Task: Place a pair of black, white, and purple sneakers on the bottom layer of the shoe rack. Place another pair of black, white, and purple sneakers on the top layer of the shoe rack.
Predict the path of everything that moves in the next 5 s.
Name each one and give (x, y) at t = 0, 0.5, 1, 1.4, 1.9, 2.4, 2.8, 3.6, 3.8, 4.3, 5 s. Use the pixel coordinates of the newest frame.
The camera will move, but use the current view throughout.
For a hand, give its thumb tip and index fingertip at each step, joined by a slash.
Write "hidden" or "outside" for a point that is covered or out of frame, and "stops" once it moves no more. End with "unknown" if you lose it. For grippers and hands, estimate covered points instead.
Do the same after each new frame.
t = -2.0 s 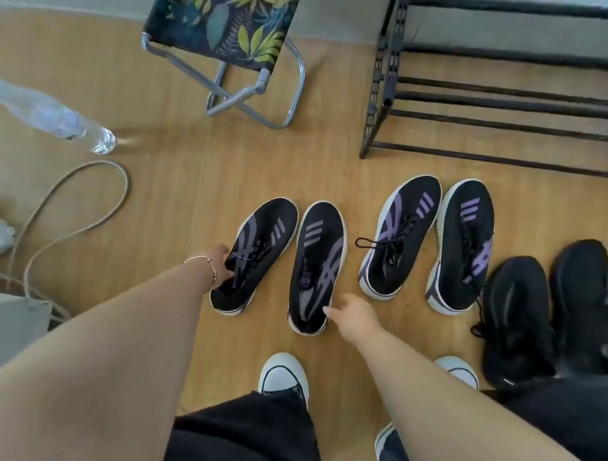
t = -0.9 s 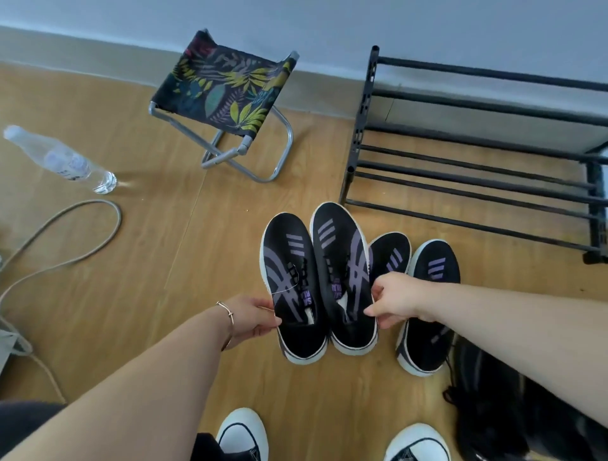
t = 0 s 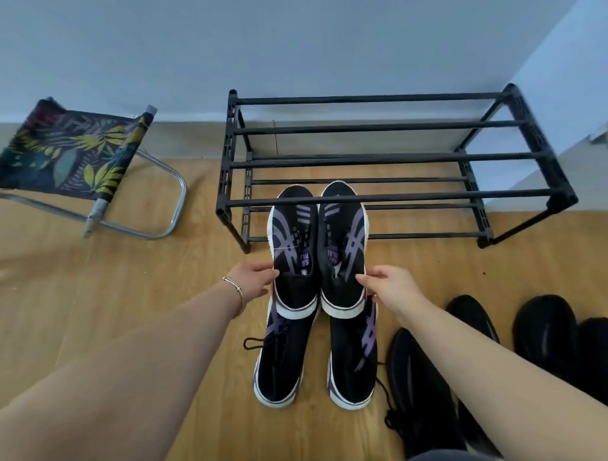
black, white and purple sneaker: (295, 251) (298, 246) (291, 227) (285, 175) (283, 175) (271, 204) stops
black, white and purple sneaker: (342, 248) (343, 249) (339, 234) (331, 187) (330, 188) stops
black, white and purple sneaker with loose lace: (283, 354) (283, 354) (283, 354) (283, 354) (283, 354) (283, 354) (283, 354) (287, 332) (291, 334) (294, 328) (323, 291)
black, white and purple sneaker: (353, 355) (353, 355) (353, 355) (353, 355) (353, 355) (353, 355) (353, 355) (351, 332) (347, 333) (347, 329) (400, 295)
left hand: (277, 273)/(275, 266) (280, 301)/(272, 291) (279, 290)/(273, 278) (274, 235)/(268, 224) (274, 236)/(265, 227) (280, 248)/(268, 227) (297, 284)/(287, 244) (268, 374)/(258, 352) (271, 385)/(264, 363) (276, 383)/(270, 358) (298, 365)/(294, 335)
right hand: (357, 276)/(360, 274) (354, 297)/(364, 279) (356, 284)/(361, 277) (348, 232)/(354, 227) (345, 235)/(351, 230) (346, 251)/(355, 234) (346, 297)/(355, 266) (366, 374)/(377, 360) (358, 381)/(366, 375) (348, 384)/(360, 370) (410, 375)/(415, 357)

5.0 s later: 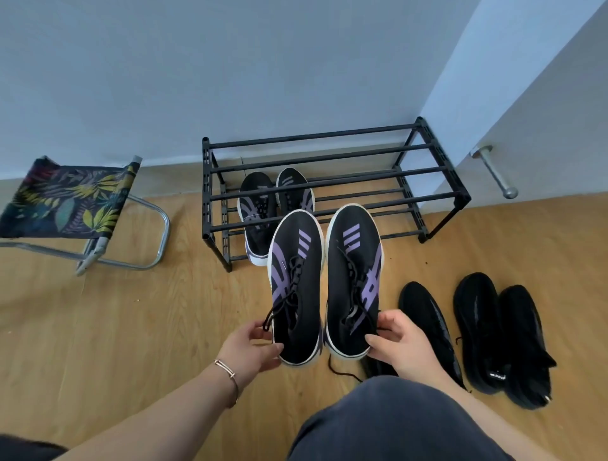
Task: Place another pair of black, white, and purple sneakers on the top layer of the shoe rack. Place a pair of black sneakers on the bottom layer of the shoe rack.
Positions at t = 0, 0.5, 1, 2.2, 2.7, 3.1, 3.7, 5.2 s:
black, white and purple sneaker with loose lace: (295, 287) (266, 188) (245, 171) stops
black, white and purple sneaker: (352, 281) (325, 176) (294, 163) (296, 168) stops
black sneaker: (378, 367) (378, 367) (378, 367) (378, 367) (378, 367) (378, 367) (378, 367) (390, 337)
black sneaker: (429, 325) (429, 325) (429, 325) (429, 325) (429, 325) (429, 325) (429, 325) (420, 343)
left hand: (282, 349)/(277, 327) (259, 245)/(260, 231) (235, 209)/(231, 199) (246, 170)/(231, 150) (304, 197)/(291, 161) (359, 254)/(350, 220) (371, 336)/(357, 311) (368, 349)/(359, 335)
right hand: (368, 341)/(370, 327) (347, 224)/(349, 209) (314, 191)/(315, 180) (307, 169)/(321, 145) (354, 199)/(366, 166) (421, 267)/(434, 237) (472, 340)/(481, 333) (430, 378)/(435, 373)

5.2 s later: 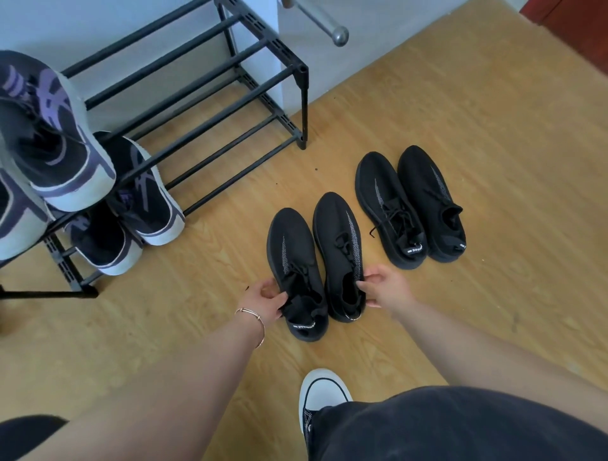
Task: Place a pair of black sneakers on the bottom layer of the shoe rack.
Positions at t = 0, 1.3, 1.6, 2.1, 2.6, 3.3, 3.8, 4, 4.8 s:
black sneaker: (296, 274) (269, 260) (241, 217) (220, 193) (222, 195) (218, 171) (202, 147) (203, 145) (199, 140)
black sneaker: (339, 256) (315, 240) (289, 197) (263, 173) (263, 176) (259, 152) (243, 126) (243, 127) (236, 119)
left hand: (286, 294)/(276, 282) (268, 286)/(255, 270) (244, 245)/(230, 232) (226, 220)/(210, 212) (241, 239)/(222, 240) (230, 203)/(215, 202) (214, 177)/(200, 177) (221, 180)/(205, 174) (232, 176)/(203, 162)
right hand: (358, 285)/(362, 277) (331, 266)/(337, 251) (308, 219)/(313, 205) (280, 184)/(288, 178) (288, 206)/(296, 198) (284, 174)/(288, 166) (271, 142)/(274, 138) (269, 150)/(270, 142) (266, 159)/(267, 133)

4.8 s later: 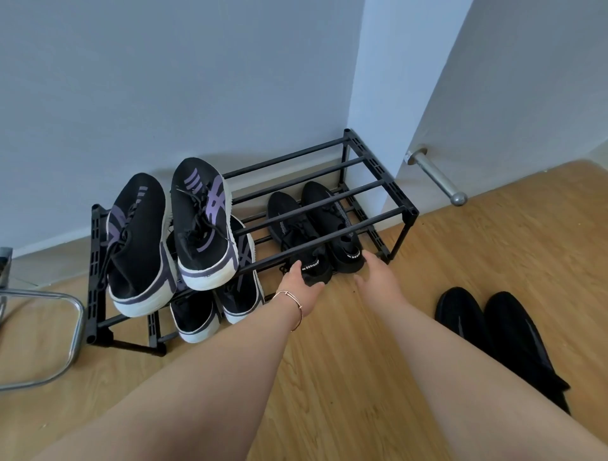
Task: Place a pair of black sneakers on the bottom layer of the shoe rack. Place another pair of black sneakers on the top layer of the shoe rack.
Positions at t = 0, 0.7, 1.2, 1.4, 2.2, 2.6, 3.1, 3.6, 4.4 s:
black sneaker: (462, 317) (462, 317) (462, 317) (462, 317) (466, 358) (462, 358) (461, 365) (426, 341) (348, 230)
black sneaker: (523, 344) (523, 344) (523, 344) (523, 344) (518, 365) (517, 366) (526, 380) (500, 364) (425, 229)
left hand: (322, 282)/(297, 260) (325, 315)/(331, 255) (419, 338)/(417, 283) (449, 351)/(447, 298) (481, 395)/(459, 378) (478, 399)/(457, 379) (470, 408)/(453, 383) (427, 395)/(412, 364) (343, 296)/(340, 272)
right hand: (357, 274)/(362, 251) (444, 323)/(437, 273) (577, 377)/(592, 323) (598, 391)/(607, 359) (562, 421)/(568, 427) (562, 419)/(571, 425) (575, 443)/(586, 451) (548, 450)/(556, 452) (477, 302)/(494, 302)

